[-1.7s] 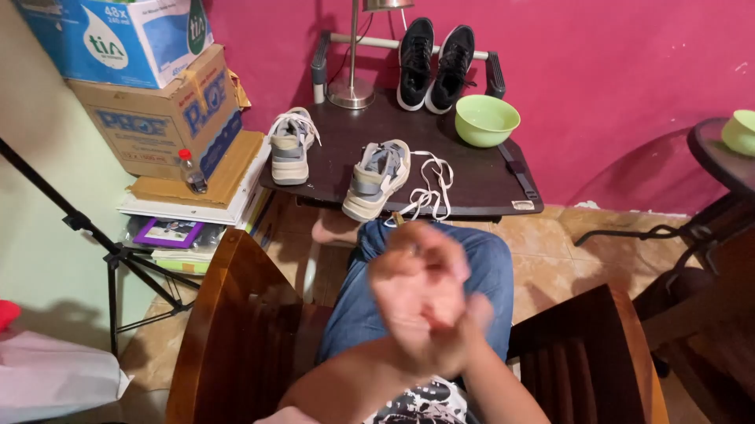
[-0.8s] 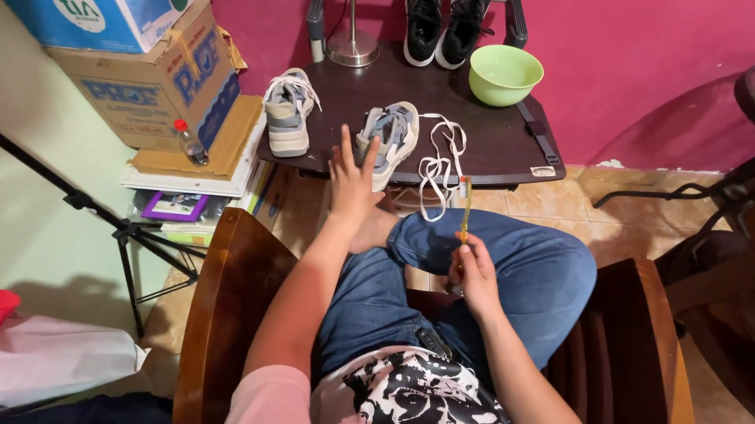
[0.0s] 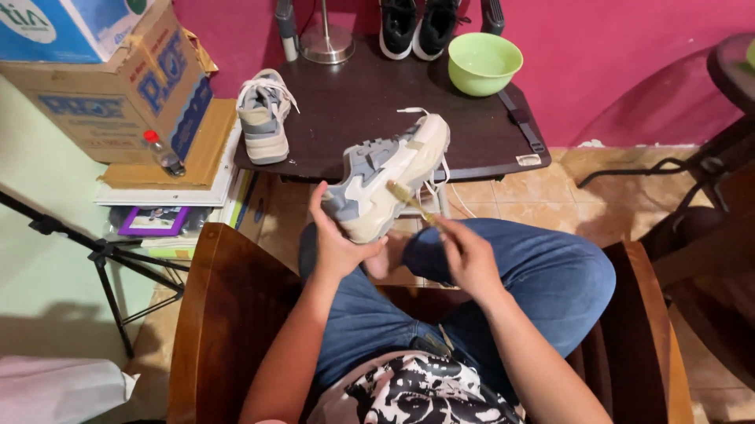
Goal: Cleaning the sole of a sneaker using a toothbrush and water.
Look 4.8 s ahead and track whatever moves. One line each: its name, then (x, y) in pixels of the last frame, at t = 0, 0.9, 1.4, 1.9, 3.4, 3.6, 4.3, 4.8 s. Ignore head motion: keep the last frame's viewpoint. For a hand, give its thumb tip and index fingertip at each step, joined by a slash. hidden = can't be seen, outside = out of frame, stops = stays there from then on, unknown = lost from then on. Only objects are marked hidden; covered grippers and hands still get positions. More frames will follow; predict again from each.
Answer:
grey and white unlaced sneaker: (387, 177) (375, 131) (346, 104) (337, 51) (366, 168) (364, 164) (338, 166) (337, 189)
yellow toothbrush: (413, 203) (460, 117) (420, 111) (444, 149) (389, 176) (426, 130) (410, 157) (403, 169)
left hand: (391, 244)/(323, 183) (378, 214)/(306, 152) (362, 180)/(297, 126) (346, 124)/(294, 84) (348, 230)/(298, 198) (333, 229)/(293, 194) (361, 252)/(274, 212) (360, 258)/(289, 223)
right hand: (446, 233)/(440, 214) (480, 163)/(471, 140) (445, 149)/(435, 128) (452, 174)/(452, 163) (428, 191)/(417, 180) (444, 168)/(435, 150) (443, 178)/(433, 163) (432, 187)/(424, 173)

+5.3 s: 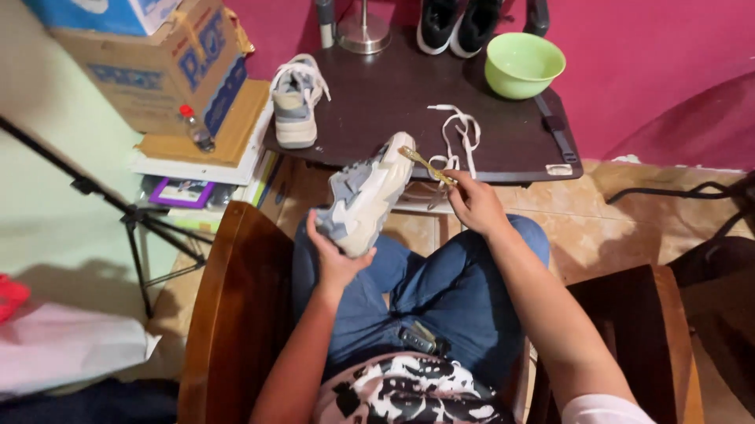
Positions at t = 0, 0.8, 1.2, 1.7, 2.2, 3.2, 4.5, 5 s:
grey and white unlaced sneaker: (368, 196) (394, 207) (398, 210) (370, 203) (374, 199) (428, 238) (262, 249) (180, 284)
yellow toothbrush: (427, 166) (453, 190) (443, 200) (426, 209) (455, 182) (478, 198) (491, 231) (541, 241)
left hand: (380, 251)/(316, 212) (389, 260)/(359, 239) (389, 259)/(366, 242) (379, 260)/(317, 221) (356, 240)/(322, 217) (423, 294)/(362, 235) (353, 270)/(327, 253) (304, 284)/(292, 269)
right hand: (450, 189)/(443, 172) (468, 210)/(460, 193) (469, 214)/(459, 199) (461, 222)/(453, 205) (472, 209)/(470, 195) (472, 229)/(467, 217) (450, 225)/(449, 221) (494, 236)/(495, 229)

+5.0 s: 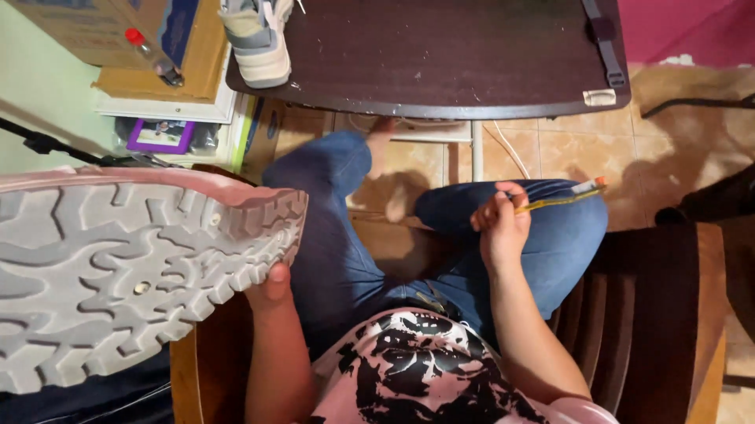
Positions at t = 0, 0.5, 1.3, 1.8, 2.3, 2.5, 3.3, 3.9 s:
grey and white unlaced sneaker: (142, 271) (151, 238) (160, 208) (188, 187) (222, 191) (240, 200) (289, 197) (306, 155)
yellow toothbrush: (559, 199) (487, 181) (413, 174) (410, 158) (431, 145) (411, 148) stops
left hand: (286, 254)/(270, 239) (279, 226)/(279, 211) (302, 204)/(302, 181) (322, 204)/(306, 179) (331, 219)/(311, 196) (331, 225)/(310, 201) (348, 225)/(333, 192) (355, 214)/(335, 179)
right hand: (502, 191)/(504, 183) (456, 196)/(449, 187) (412, 196)/(411, 192) (419, 187)/(407, 183) (429, 162)/(428, 151) (413, 146)/(400, 141) (416, 145)/(409, 142) (440, 169)/(439, 182)

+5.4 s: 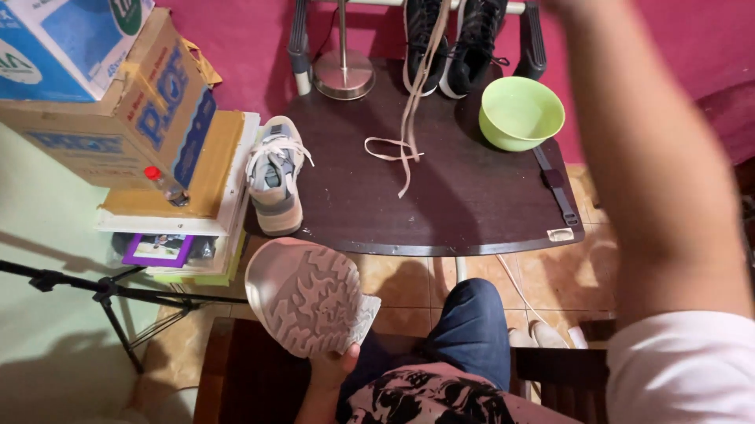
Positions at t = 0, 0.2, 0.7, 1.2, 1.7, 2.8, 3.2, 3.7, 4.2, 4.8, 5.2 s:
grey and white unlaced sneaker: (309, 297) (321, 293) (351, 286) (371, 282) (358, 279) (403, 348) (432, 366) (448, 413) outside (431, 339) (430, 357)
yellow toothbrush: hidden (440, 24) (465, 114) (522, 127) (531, 131) (546, 160) (512, 258) (502, 348) (509, 365) (478, 305) (467, 303)
loose white shoelace: (409, 118) (402, 140) (395, 153) stops
left hand: (358, 345)/(337, 316) (363, 346)/(339, 309) (366, 356)/(333, 297) (374, 348)/(350, 293) (364, 340)/(339, 290) outside/(377, 349) outside/(405, 366) outside/(419, 390) outside (440, 395)/(398, 338) (434, 411)/(390, 339)
right hand: outside/(439, 15) (442, 48)/(429, 61) (485, 137)/(493, 120) (548, 131)/(538, 123) (548, 157)/(549, 144) (545, 192)/(544, 180) (522, 305)/(521, 282) (510, 402)/(504, 372) (508, 421)/(509, 388) (471, 345)/(476, 330) (461, 336)/(465, 321)

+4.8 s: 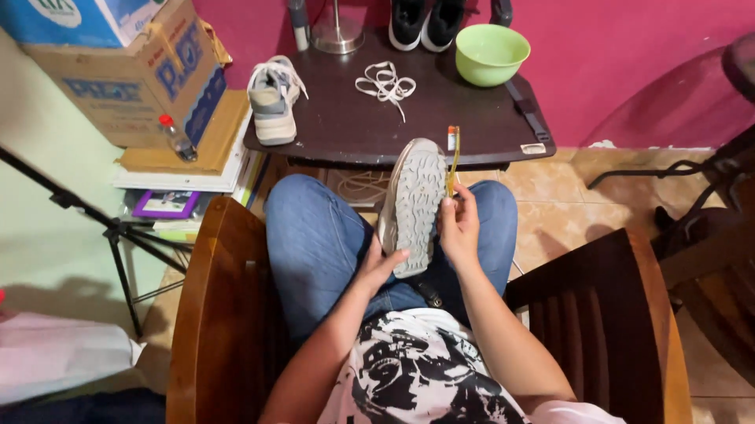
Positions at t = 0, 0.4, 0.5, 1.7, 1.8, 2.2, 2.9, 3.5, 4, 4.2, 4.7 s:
grey and white unlaced sneaker: (414, 207) (413, 221) (409, 218) (384, 215) (378, 218) (386, 222) (392, 220) (386, 218) (385, 215) (388, 218) (389, 220)
yellow toothbrush: (453, 163) (448, 184) (444, 185) (399, 199) (382, 209) (398, 212) (425, 190) (397, 205) (393, 207) (402, 204) (414, 198)
left hand: (422, 249)/(385, 219) (416, 266)/(377, 211) (418, 264)/(374, 213) (412, 252)/(366, 230) (409, 250)/(362, 229) (405, 252)/(358, 230) (405, 255)/(357, 230) (410, 259)/(366, 231) (408, 258)/(370, 236) stops
right hand: (448, 203)/(452, 188) (444, 217)/(447, 204) (439, 218)/(443, 204) (413, 235)/(407, 220) (411, 240)/(403, 225) (430, 246)/(416, 232) (459, 232)/(447, 217) (422, 236)/(418, 221) (418, 235)/(411, 219) (430, 233)/(422, 217) (449, 224)/(439, 209)

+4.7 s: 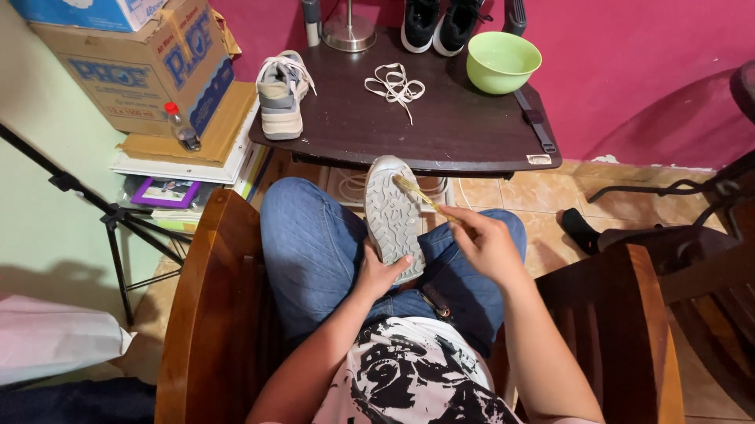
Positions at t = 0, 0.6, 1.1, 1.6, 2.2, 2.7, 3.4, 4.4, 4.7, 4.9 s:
yellow toothbrush: (421, 197) (431, 189) (429, 191) (419, 192) (417, 194) (403, 199) (412, 191) (420, 196) (406, 198) (405, 197)
right hand: (455, 226)/(446, 210) (459, 224)/(447, 208) (463, 224)/(452, 207) (454, 222)/(444, 206) (443, 225)/(435, 211) (430, 231)/(422, 215) (450, 214)/(436, 199) (456, 222)/(445, 206) (442, 224)/(432, 208) (437, 226)/(428, 208)

